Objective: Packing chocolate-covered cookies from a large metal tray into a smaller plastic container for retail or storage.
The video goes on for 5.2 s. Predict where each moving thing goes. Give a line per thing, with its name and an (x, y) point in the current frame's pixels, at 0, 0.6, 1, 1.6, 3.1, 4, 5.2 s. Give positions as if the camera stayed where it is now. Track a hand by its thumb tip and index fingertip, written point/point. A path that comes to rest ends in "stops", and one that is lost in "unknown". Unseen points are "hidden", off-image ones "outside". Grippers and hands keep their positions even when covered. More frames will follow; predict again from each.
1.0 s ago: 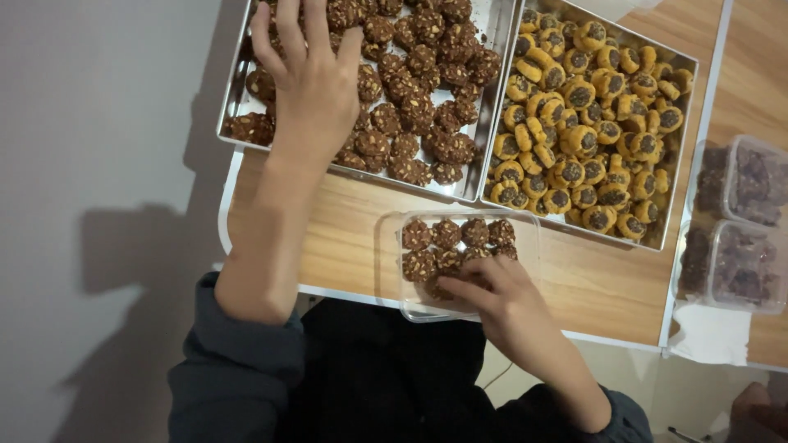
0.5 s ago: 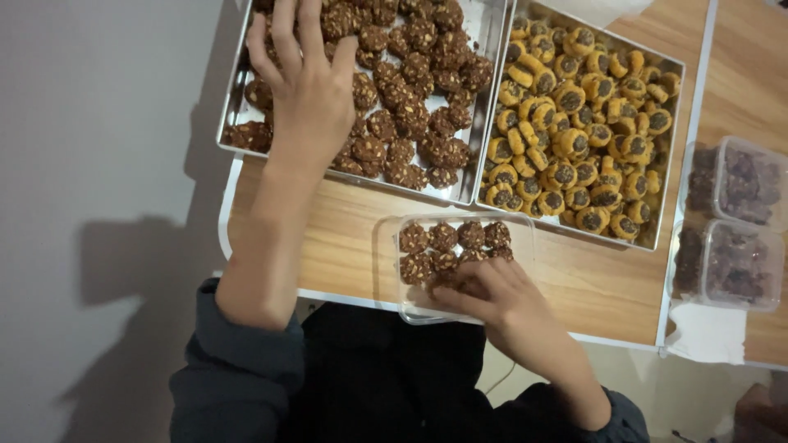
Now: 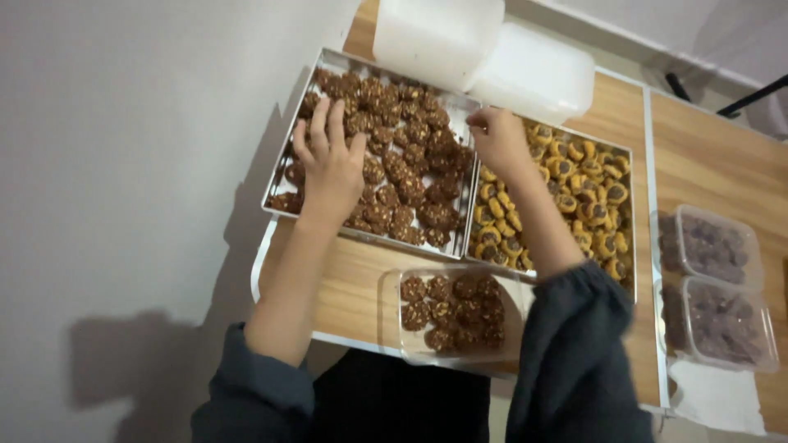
chocolate nut cookie: hidden (449, 110) (465, 112) (435, 291) hidden hidden hidden
left hand: (359, 142)/(359, 147) (358, 141)/(360, 146) (356, 143)/(361, 146) (351, 149)/(362, 152) (355, 138)/(360, 140) (356, 139)/(360, 141) (318, 144)/(323, 135)
right hand: (470, 129)/(464, 122) (442, 108)/(447, 106) (472, 111)/(473, 99) (442, 298)/(430, 293) (402, 122)/(434, 117) (435, 159)/(435, 131) (434, 104)/(432, 82)

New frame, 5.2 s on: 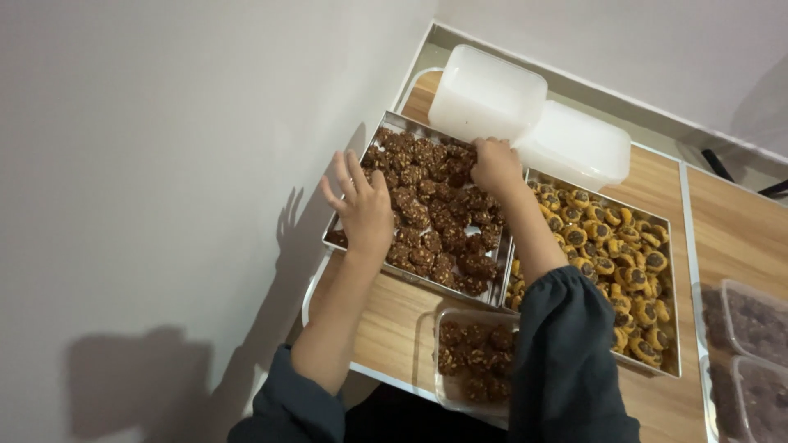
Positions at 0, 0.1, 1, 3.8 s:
chocolate nut cookie: hidden hidden (406, 137) (467, 376)
left hand: (373, 195)/(379, 187) (375, 195)/(378, 187) (374, 194)/(376, 186) (382, 212)/(398, 173)
right hand: (475, 167)/(475, 148) (471, 163)/(469, 146) (409, 144)/(403, 139) (471, 386)/(459, 370)

